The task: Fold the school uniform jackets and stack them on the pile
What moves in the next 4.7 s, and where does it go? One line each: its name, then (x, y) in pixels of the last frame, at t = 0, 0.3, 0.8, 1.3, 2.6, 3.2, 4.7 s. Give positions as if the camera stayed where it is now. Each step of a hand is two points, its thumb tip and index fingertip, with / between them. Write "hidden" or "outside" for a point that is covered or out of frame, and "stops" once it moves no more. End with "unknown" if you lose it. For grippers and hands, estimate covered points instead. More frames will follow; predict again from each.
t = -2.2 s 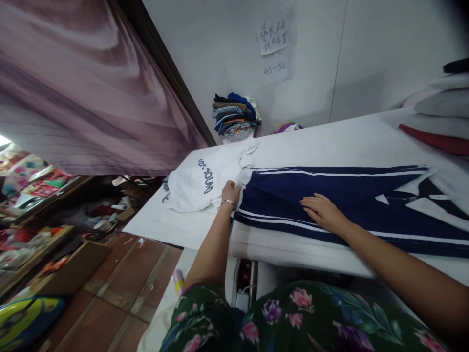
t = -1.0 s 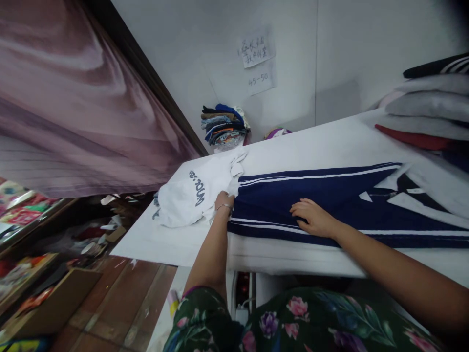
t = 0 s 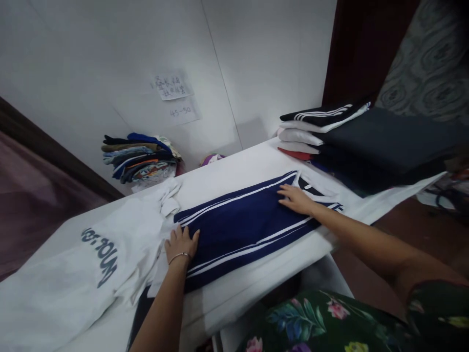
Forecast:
navy school jacket with white stripes: (248, 225) (251, 222) (267, 214) (275, 214) (277, 217) (274, 215) (267, 220)
left hand: (198, 230)/(187, 227) (197, 230)/(188, 228) (208, 230)/(199, 225) (215, 231)/(208, 224) (197, 271)/(190, 262) (190, 263)/(190, 263) (213, 212)/(205, 208)
right hand: (281, 201)/(277, 192) (311, 183)/(318, 180) (325, 177)/(328, 176) (314, 190)/(311, 184) (293, 253)/(284, 245) (269, 258)/(262, 256) (269, 212)/(261, 209)

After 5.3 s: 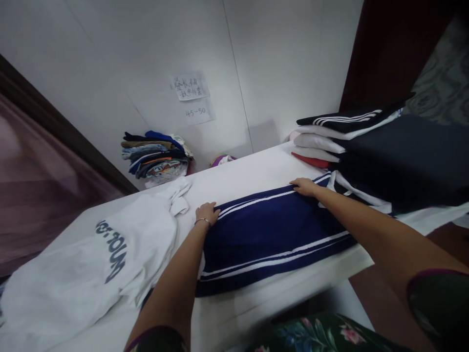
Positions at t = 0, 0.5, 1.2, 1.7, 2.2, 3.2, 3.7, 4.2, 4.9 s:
navy school jacket with white stripes: (278, 233) (282, 229) (277, 231) (288, 225) (295, 223) (278, 230) (270, 230) stops
left hand: (218, 209)/(216, 204) (218, 209)/(215, 207) (224, 217)/(219, 209) (203, 224)/(192, 224) (196, 229)/(197, 240) (197, 235)/(191, 234) unknown
right hand: (295, 188)/(290, 184) (294, 187)/(293, 187) (306, 186)/(308, 181) (293, 206)/(290, 196) (265, 243)/(261, 229) (277, 261)/(268, 244) (351, 228)/(342, 220) (324, 213)/(320, 207) (320, 207)/(319, 207)

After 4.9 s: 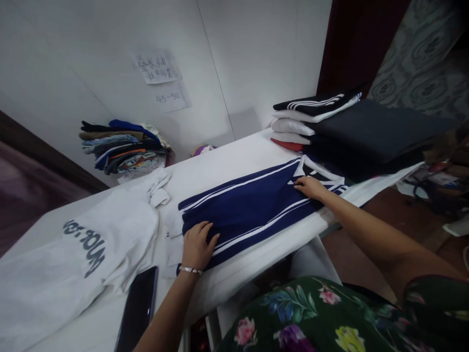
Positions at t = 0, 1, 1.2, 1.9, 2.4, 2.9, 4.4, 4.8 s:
navy school jacket with white stripes: (249, 209) (251, 208) (250, 206) (250, 207) (252, 207) (254, 208) (269, 203) (269, 203)
left hand: (218, 233)/(214, 226) (255, 230)/(253, 220) (270, 221)/(265, 210) (261, 212)/(264, 210) (265, 213)/(261, 210) (241, 205)/(232, 196) (179, 211)/(168, 215) (182, 216)/(179, 223)
right hand: (294, 186)/(293, 186) (290, 186)/(290, 184) (289, 185)/(289, 185) (287, 181)/(282, 173) (291, 186)/(283, 183) (270, 175)/(273, 166) (251, 202)/(250, 191) unknown

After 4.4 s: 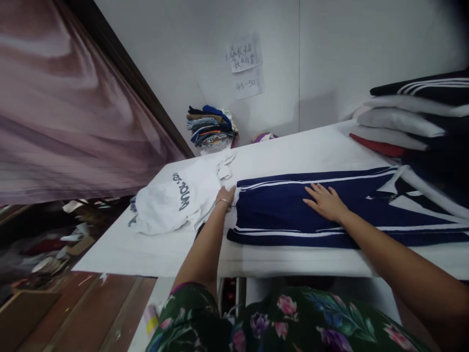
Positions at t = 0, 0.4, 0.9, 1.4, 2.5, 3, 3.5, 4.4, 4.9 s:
navy school jacket with white stripes: (326, 207) (325, 208) (317, 208) (325, 206) (354, 209) (359, 203) (366, 200) (358, 207) (323, 209)
left hand: (237, 186)/(228, 186) (238, 190)/(234, 195) (237, 190)/(234, 187) (276, 158)/(273, 149) (411, 172)/(388, 148) (387, 200)/(367, 180) (425, 199)/(392, 181) unknown

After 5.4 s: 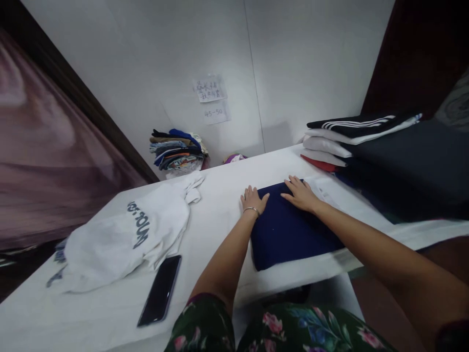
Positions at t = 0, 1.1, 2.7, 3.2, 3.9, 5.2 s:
left hand: (266, 195)/(254, 190) (266, 226)/(253, 216) (267, 232)/(252, 219) (269, 213)/(259, 203) unknown
right hand: (284, 195)/(286, 182) (313, 233)/(308, 218) (294, 228)/(293, 211) (287, 229)/(283, 213) (311, 199)/(310, 193) (318, 223)/(312, 222)

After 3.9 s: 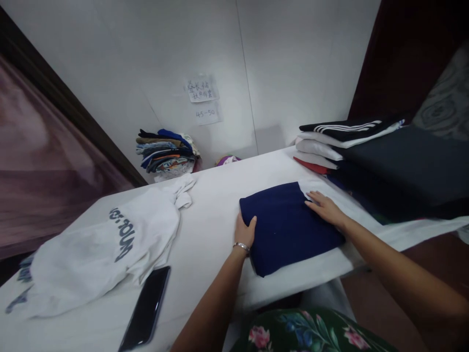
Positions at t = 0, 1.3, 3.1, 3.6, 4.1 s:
navy school jacket with white stripes: (286, 226) (284, 226) (438, 146) (436, 151) (423, 150)
right hand: (305, 203)/(304, 196) (313, 226)/(307, 226) unknown

